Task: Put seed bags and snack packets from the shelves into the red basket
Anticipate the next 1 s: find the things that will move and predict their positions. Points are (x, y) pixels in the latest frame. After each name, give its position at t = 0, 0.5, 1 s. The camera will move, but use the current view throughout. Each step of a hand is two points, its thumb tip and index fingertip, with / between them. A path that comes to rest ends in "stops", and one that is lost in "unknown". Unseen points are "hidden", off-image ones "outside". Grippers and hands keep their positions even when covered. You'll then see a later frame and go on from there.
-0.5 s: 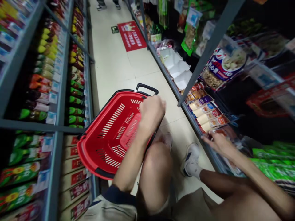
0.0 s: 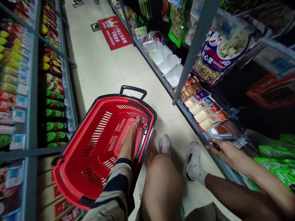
purple and white snack packet: hidden (122, 117) outside
right hand: (206, 146)/(204, 143) (201, 138)/(196, 133) unknown

